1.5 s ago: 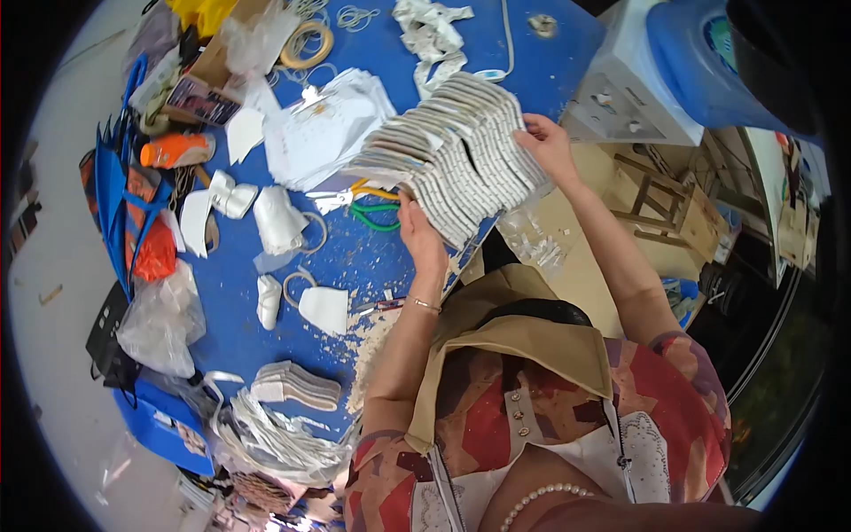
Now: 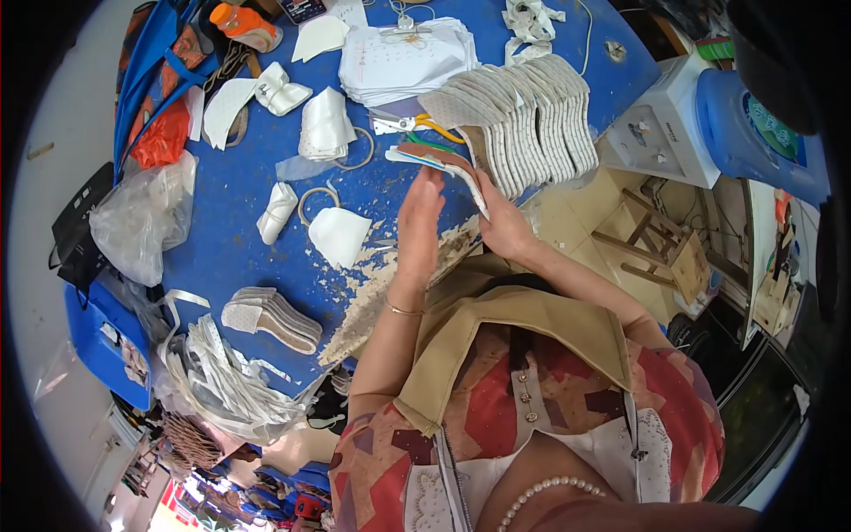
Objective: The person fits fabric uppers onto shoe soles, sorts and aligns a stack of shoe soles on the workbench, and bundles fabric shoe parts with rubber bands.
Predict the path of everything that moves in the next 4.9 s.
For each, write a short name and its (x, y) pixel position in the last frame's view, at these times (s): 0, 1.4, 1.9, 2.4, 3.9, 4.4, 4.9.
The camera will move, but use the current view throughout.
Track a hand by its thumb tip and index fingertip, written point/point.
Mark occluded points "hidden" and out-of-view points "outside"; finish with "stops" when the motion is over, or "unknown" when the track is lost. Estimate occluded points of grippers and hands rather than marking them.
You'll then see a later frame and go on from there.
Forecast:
shoe sole with blue toe: (449, 162) (453, 185) (487, 173) (479, 182) (461, 134) (456, 128) (462, 121)
white fabric upper piece: hidden (413, 193) (402, 212) (389, 84) (386, 41) stops
left hand: (437, 186)/(435, 173) (418, 211)/(429, 203) (387, 235)/(397, 212) (386, 111)/(397, 87) (473, 170)/(457, 149) (498, 161)/(463, 139) (505, 156)/(457, 136)
right hand: (482, 220)/(478, 173) (475, 242)/(466, 214) (503, 228)/(500, 219) (493, 234)/(490, 224) (500, 190)/(499, 173) (577, 129)/(582, 118) (573, 120)/(575, 117)

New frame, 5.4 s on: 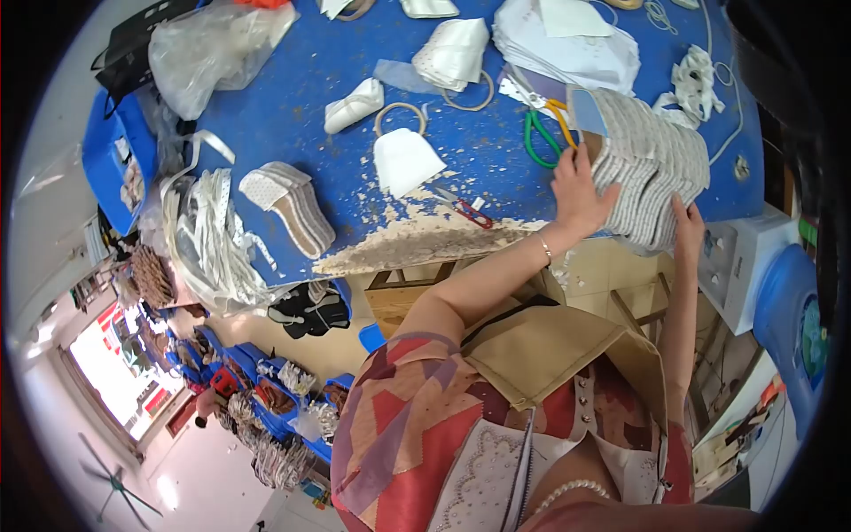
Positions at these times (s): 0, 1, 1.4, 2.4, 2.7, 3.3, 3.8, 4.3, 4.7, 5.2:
shoe sole with blue toe: (589, 136) (580, 149) (580, 149) (580, 149) (581, 151) (576, 149) (560, 147) (562, 144) (574, 148) (686, 276)
small stack of shoe soles: (290, 205) (289, 200) (286, 209) (532, 153) (530, 153) (505, 166) (504, 167) (510, 162) (507, 158) (548, 154)
left hand: (611, 188)/(578, 146) (276, 207)/(285, 203) (277, 215)/(297, 202) (522, 152)/(537, 150) (524, 150)/(538, 150) (496, 165)/(516, 163) (493, 164)/(518, 161) (495, 160)/(517, 161) (504, 152)/(524, 153) (541, 151)/(557, 150)
right hand: (676, 199)/(677, 197) (325, 213)/(331, 200) (312, 234)/(312, 209) (546, 205)/(561, 179) (554, 202)/(569, 178) (576, 193)/(586, 181) (567, 179)/(581, 171) (552, 179)/(573, 153) (572, 195)/(587, 170) (668, 296)/(686, 283)

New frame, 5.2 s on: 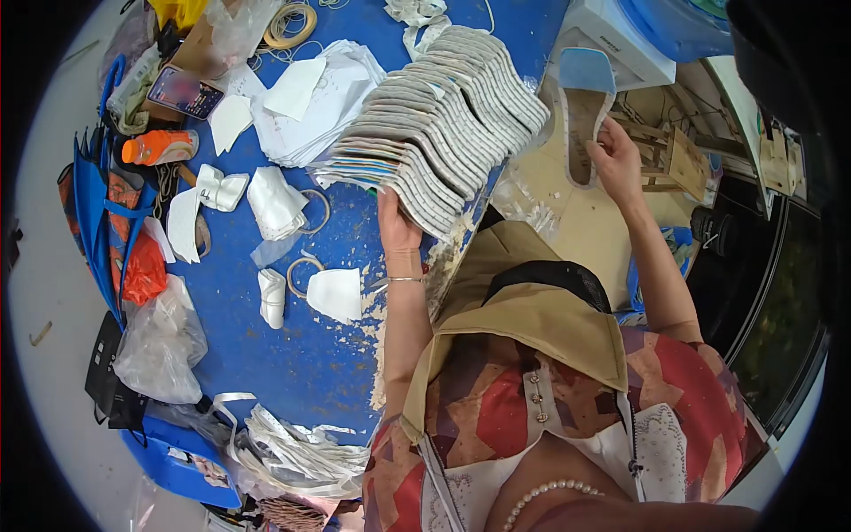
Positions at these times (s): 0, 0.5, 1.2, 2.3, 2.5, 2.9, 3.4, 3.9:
shoe sole with blue toe: (584, 112) (554, 63) (510, 58) (515, 61) (515, 60) (514, 58) (515, 59) (513, 67)
small stack of shoe soles: (395, 180) (390, 178) (377, 185) (369, 190) stops
left hand: (385, 188)/(396, 169) (391, 182)/(396, 176) (402, 193)/(385, 196) (444, 126)/(447, 107) (442, 131)/(446, 112) (452, 138)/(456, 121) (452, 139)/(457, 123) (467, 129)/(473, 109)
right hand: (590, 147)/(590, 117) (574, 86)/(568, 65) (526, 75)/(520, 58) (520, 75)/(514, 65) stops

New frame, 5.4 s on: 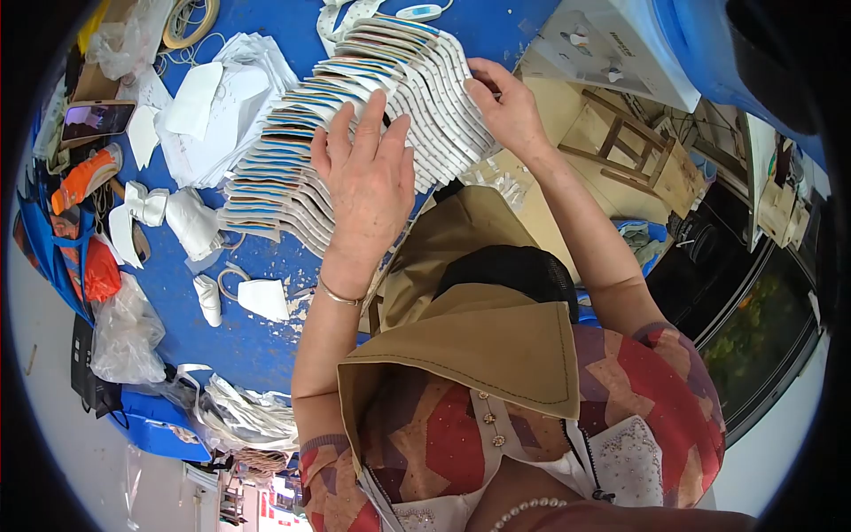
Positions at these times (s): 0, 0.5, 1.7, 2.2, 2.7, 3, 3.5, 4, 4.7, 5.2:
large stack of shoe soles: (392, 104) (399, 99) (370, 136) stops
shoe sole with blue toe: (460, 60) (457, 58) hidden hidden hidden hidden (485, 67) (485, 67) (485, 67) (486, 33)
left hand: (404, 152)/(408, 121) (423, 137)/(432, 105) (530, 495)/(534, 495) unknown
right hand: (473, 87)/(468, 68) (472, 87)/(469, 69) (500, 143)/(492, 120) unknown

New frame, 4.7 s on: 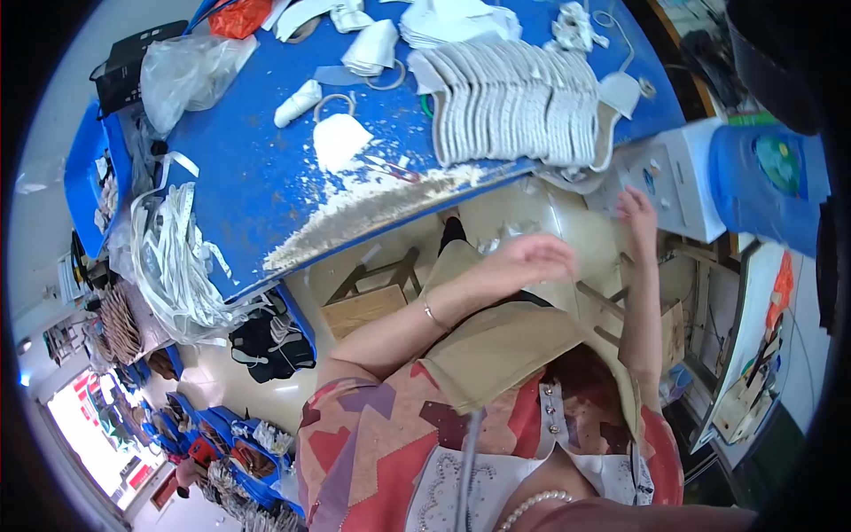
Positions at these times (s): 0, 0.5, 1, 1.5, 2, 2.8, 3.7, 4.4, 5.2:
large stack of shoe soles: (516, 104) (516, 104) (526, 101) (526, 108) (530, 113) (515, 103) (515, 129) (528, 97) (528, 97)
shoe sole with blue toe: (609, 120) (614, 111) (611, 101) (609, 104) (610, 103) (600, 98) (601, 110) (595, 81) (595, 81)
white fabric upper piece: (459, 11) (459, 11) (459, 11) (459, 11) (459, 11) (459, 11) (457, 5) (475, 19) (480, 51)
left hand: (557, 280)/(571, 266) (332, 145)/(323, 142) (329, 140)/(312, 135) (321, 141)/(312, 139) (315, 143)/(306, 139) (431, 117)/(431, 102) (434, 9)/(426, 10) (455, 33)/(468, 24) (472, 49)/(484, 45)
right hand: (621, 197)/(622, 188) (603, 129)/(611, 131) (595, 124)/(604, 125) (597, 121)/(604, 124) (596, 118)/(602, 124) (585, 107)/(591, 109) (602, 124)/(605, 121) (546, 56)/(529, 52) (559, 78)/(552, 77)

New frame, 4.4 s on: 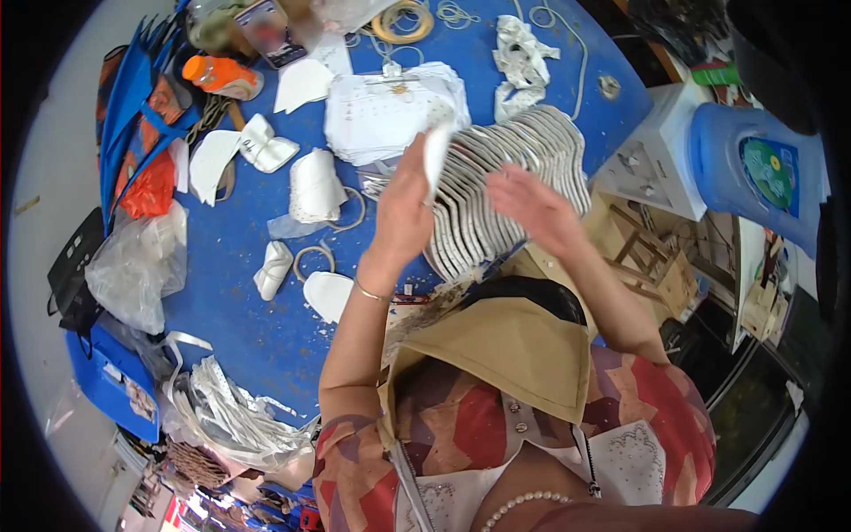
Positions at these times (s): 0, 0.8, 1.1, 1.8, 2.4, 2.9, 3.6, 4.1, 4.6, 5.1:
large stack of shoe soles: (503, 180) (503, 180) (499, 178) hidden hidden (512, 169) (507, 176) (507, 174) (508, 171) (525, 176)
shoe sole with blue toe: (580, 153) (580, 153) (580, 160) hidden hidden (591, 134) (587, 142) (590, 134) (590, 132) (592, 127)
white fabric upper piece: (437, 153) (459, 206) (444, 210) (434, 206) (435, 235) (374, 219) (363, 189) (355, 169) (377, 112) (377, 112)
left hand: (425, 191)/(433, 164) (456, 216)/(460, 184) (415, 221)/(433, 189) (405, 225)/(425, 191) (399, 261)/(418, 231) (336, 257)/(354, 218) unknown
right hand: (534, 178)/(510, 167) (551, 196)/(540, 186) (582, 170)/(579, 162) unknown

